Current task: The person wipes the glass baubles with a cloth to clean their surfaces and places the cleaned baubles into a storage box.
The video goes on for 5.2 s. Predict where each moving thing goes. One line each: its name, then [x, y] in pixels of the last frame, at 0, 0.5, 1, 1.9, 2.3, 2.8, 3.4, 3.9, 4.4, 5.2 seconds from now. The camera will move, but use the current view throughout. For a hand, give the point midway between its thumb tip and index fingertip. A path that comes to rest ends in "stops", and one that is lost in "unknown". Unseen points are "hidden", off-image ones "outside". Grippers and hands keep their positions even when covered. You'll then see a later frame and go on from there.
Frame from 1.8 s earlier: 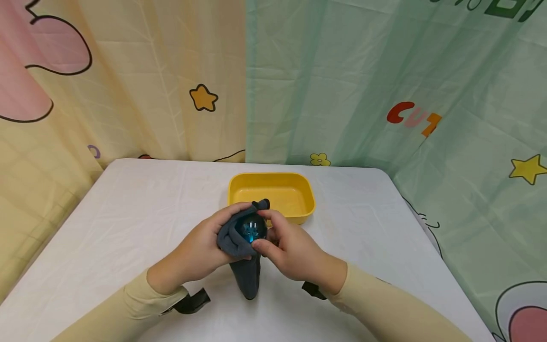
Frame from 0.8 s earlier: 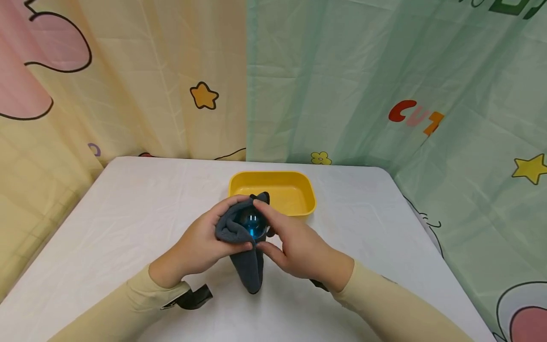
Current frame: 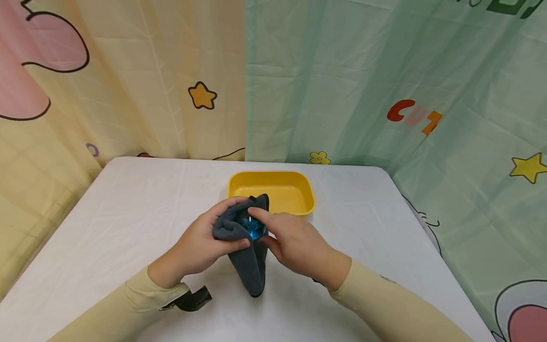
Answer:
blue glass bauble: [251, 226] [251, 223] [255, 226] [256, 223] [257, 222] [258, 224] [256, 224] [256, 222] [256, 219] [283, 194]
dark gray cloth: [243, 241] [242, 240] [241, 237] [237, 233] [239, 232] [239, 232] [239, 231] [237, 231] [239, 230] [174, 205]
left hand: [247, 221] [247, 220] [247, 227] [243, 223] [245, 225] [246, 226] [245, 227] [243, 226] [243, 222] [167, 192]
right hand: [251, 227] [251, 225] [253, 228] [254, 225] [256, 224] [258, 223] [257, 223] [255, 223] [253, 221] [280, 197]

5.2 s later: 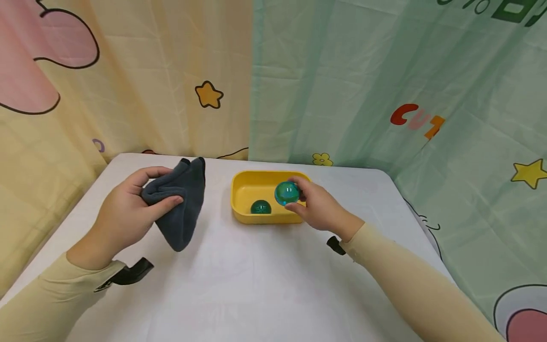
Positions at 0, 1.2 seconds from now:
dark gray cloth: [180, 201] [197, 235]
left hand: [174, 188] [210, 241]

